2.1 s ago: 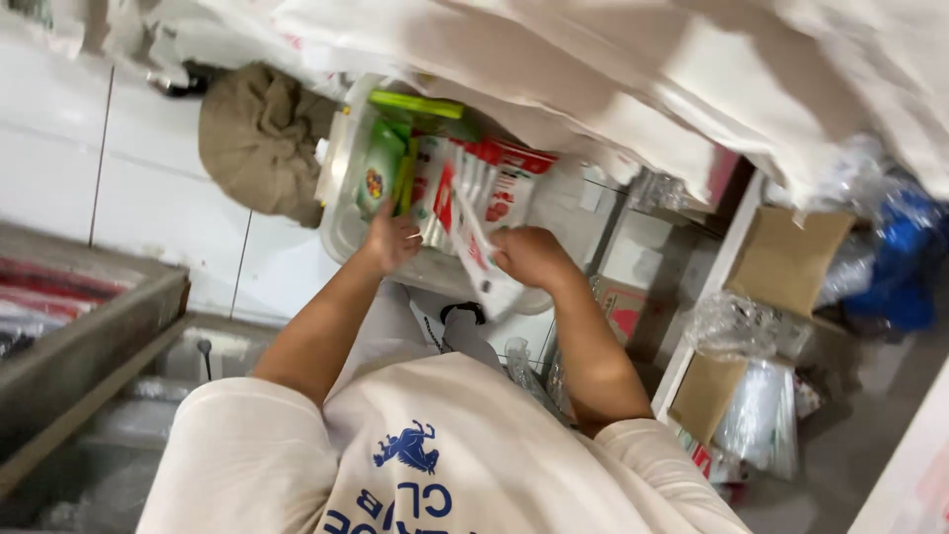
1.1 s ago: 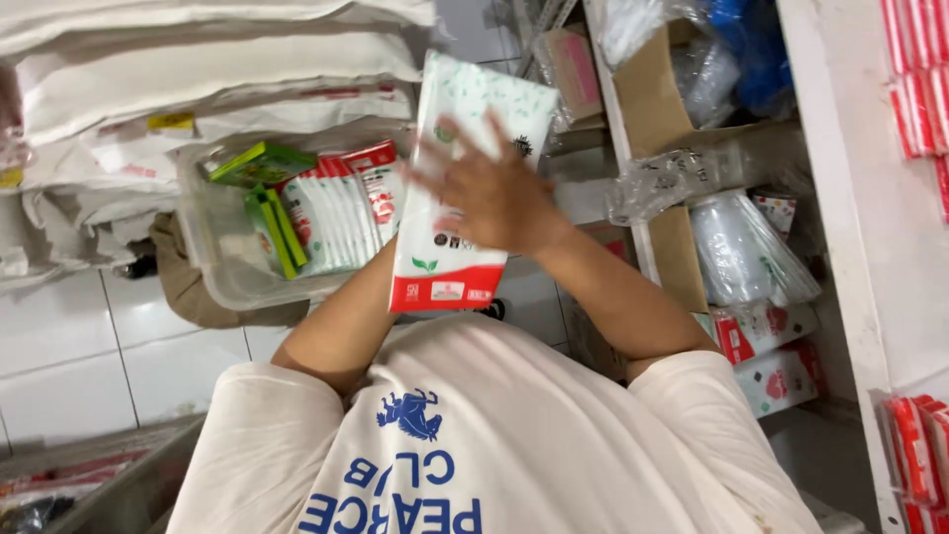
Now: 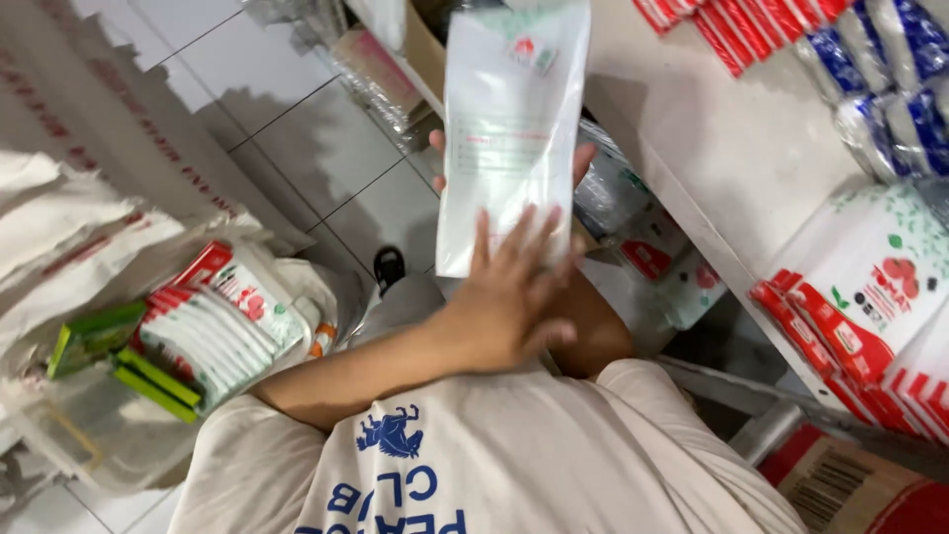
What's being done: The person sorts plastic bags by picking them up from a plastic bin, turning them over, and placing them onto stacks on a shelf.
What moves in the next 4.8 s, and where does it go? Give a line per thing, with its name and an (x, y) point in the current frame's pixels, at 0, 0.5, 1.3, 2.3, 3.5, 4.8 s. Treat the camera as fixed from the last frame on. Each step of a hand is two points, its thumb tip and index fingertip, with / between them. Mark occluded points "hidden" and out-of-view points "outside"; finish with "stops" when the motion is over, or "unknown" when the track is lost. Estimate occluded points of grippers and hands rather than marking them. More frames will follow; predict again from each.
red and white TOMAT plastic bag pack: (512, 141) (585, 102) outside outside hidden hidden
left hand: (562, 327)/(565, 242) (611, 108)/outside outside outside (125, 250)/(151, 217) (113, 326)/(138, 319)
right hand: (593, 151)/(479, 117) (575, 142)/(582, 60) (714, 0)/(692, 12) (683, 17)/outside (297, 168)/(275, 157) (158, 314)/(170, 312)

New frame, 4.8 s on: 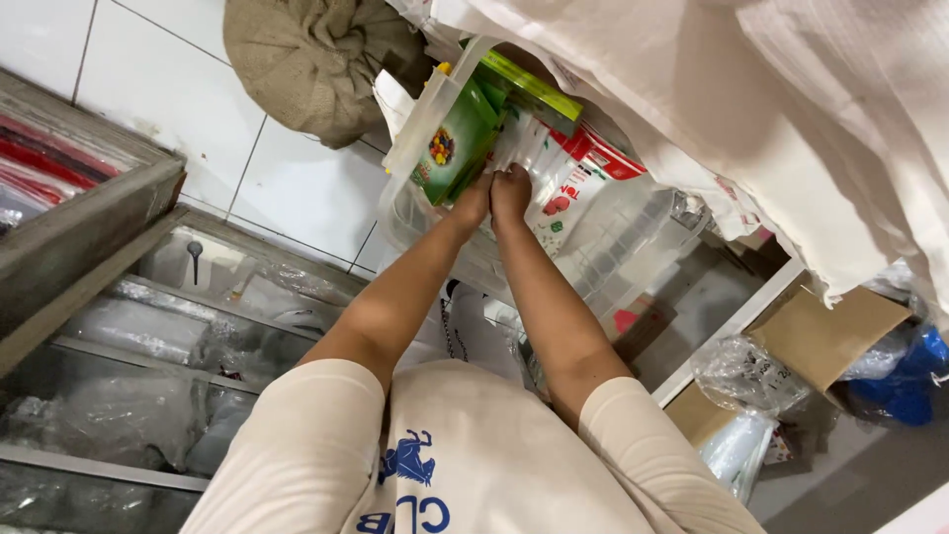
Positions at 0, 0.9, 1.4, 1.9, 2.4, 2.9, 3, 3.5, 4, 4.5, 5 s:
red and white TOMAT plastic bag pack: (515, 153) (543, 244) (677, 467) outside outside outside outside outside outside outside outside
left hand: (492, 165)/(492, 161) (473, 181)/(504, 212) (709, 421)/(749, 456) (878, 533)/outside (886, 479)/(913, 490) outside outside outside outside outside outside
right hand: (500, 172)/(500, 172) (548, 295)/(558, 287) (828, 506)/(838, 501) outside outside outside outside outside outside outside outside

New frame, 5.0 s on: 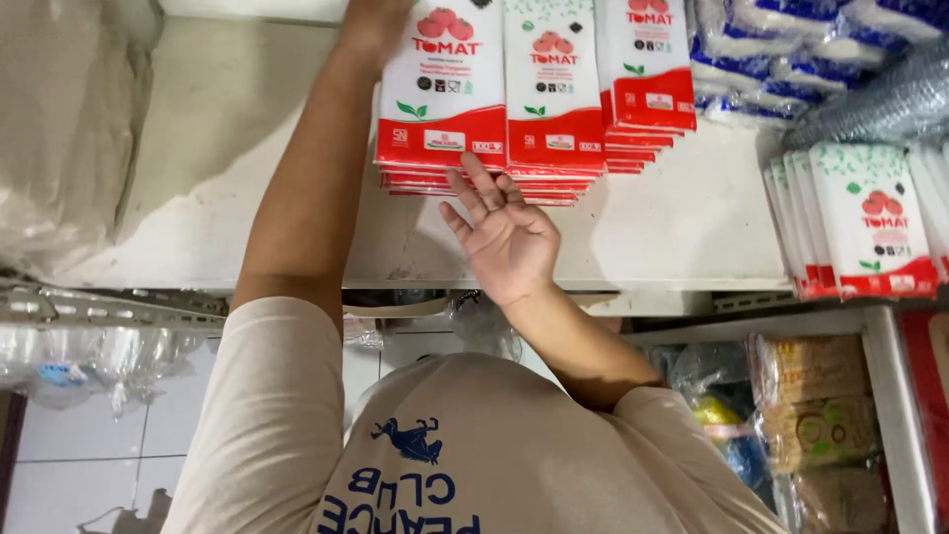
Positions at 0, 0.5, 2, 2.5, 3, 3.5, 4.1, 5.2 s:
left hand: outside/(406, 6) (368, 15)/outside outside outside outside outside outside outside
right hand: (511, 204)/(500, 179) (480, 216)/(468, 187) outside outside outside outside outside outside

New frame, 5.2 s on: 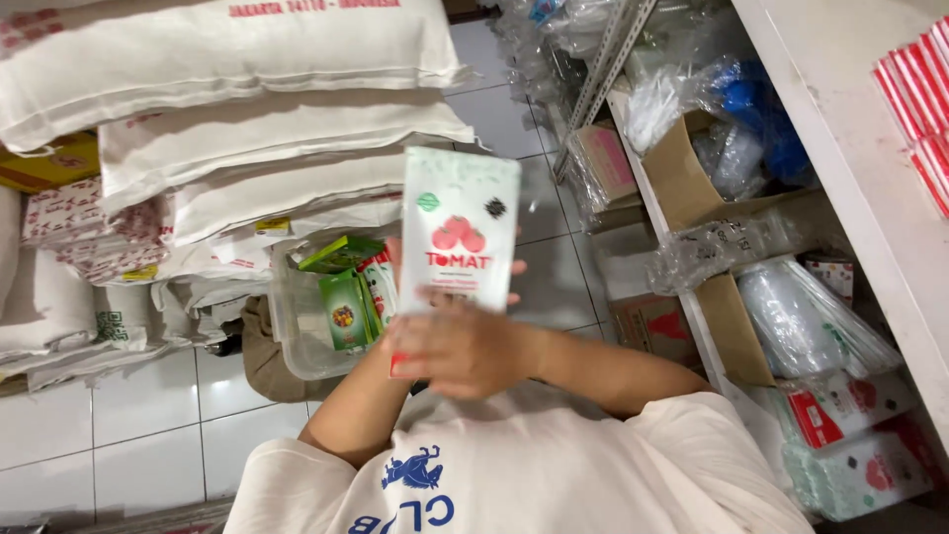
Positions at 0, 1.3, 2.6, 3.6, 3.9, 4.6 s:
red and white TOMAT plastic bag pack: (454, 255) (878, 249) outside outside outside outside
left hand: (399, 235)/(486, 223) (827, 275)/(809, 219) outside outside outside (803, 159)/(799, 144)
right hand: (434, 378)/(399, 358) (830, 295)/(778, 229) outside outside outside (894, 161)/(885, 142)

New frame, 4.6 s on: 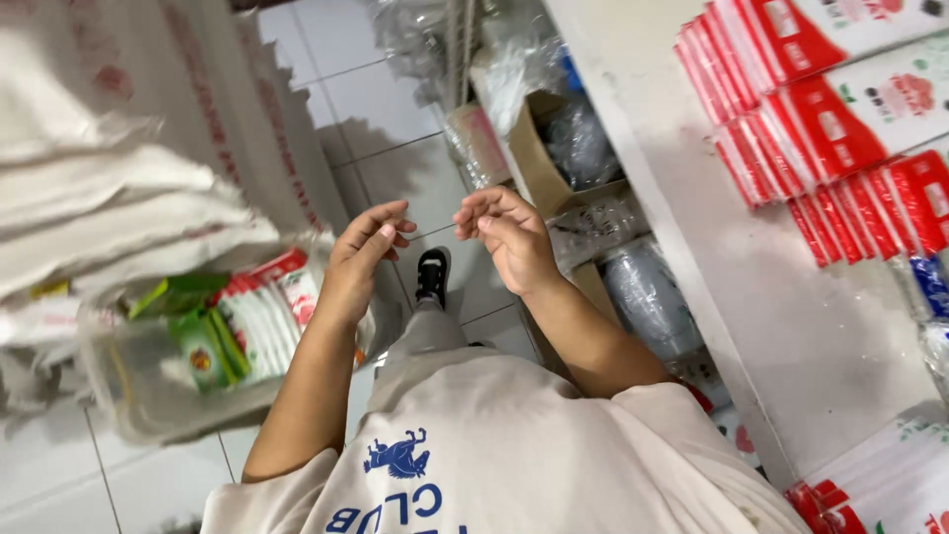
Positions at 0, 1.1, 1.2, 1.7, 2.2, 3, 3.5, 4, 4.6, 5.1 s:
red and white TOMAT plastic bag pack: hidden hidden hidden (195, 296) (213, 289) (98, 301) (76, 326) (245, 260) (452, 238) (575, 219)
left hand: (390, 229)/(404, 208) (106, 349)/(121, 338) (126, 338)/(141, 332) (127, 341)/(151, 335) (121, 338)/(144, 330) (127, 288)/(180, 292) (119, 278)/(207, 285) (270, 230)/(350, 238) (419, 202)/(502, 204) (566, 179)/(610, 163)
right hand: (486, 221)/(471, 203) (182, 290)/(175, 291) (183, 291)/(180, 293) (191, 283)/(200, 274) (200, 283)/(208, 278) (108, 301)/(97, 291) (107, 266)/(94, 264) (209, 385)/(160, 332) (385, 353)/(375, 294) (555, 298)/(628, 215)

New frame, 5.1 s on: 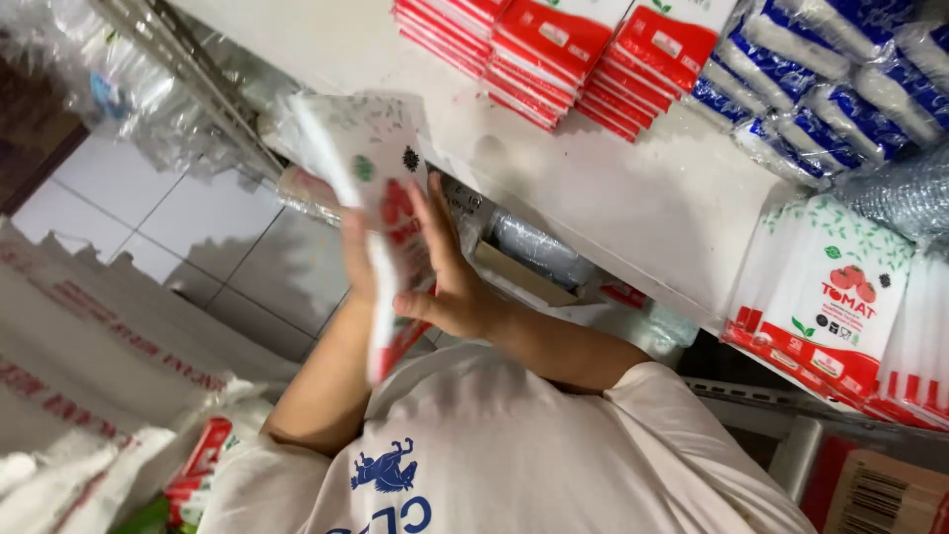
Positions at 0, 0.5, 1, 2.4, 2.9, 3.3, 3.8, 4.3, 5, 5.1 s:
red and white TOMAT plastic bag pack: (383, 223) (589, 136) (600, 156) outside outside outside outside outside hidden hidden
left hand: (353, 195)/(394, 153) (537, 308)/(572, 223) (641, 176)/(665, 42) outside outside outside (321, 197)/(315, 154) (220, 378)/(207, 345) (130, 518)/(130, 509) (121, 518)/(126, 510)
right hand: (405, 298)/(422, 192) (678, 154)/(595, 71) (628, 139)/(651, 84) outside outside (556, 94)/(568, 8) (452, 203)/(427, 161) (261, 348)/(228, 328) (152, 473)/(153, 472) (159, 470)/(162, 470)

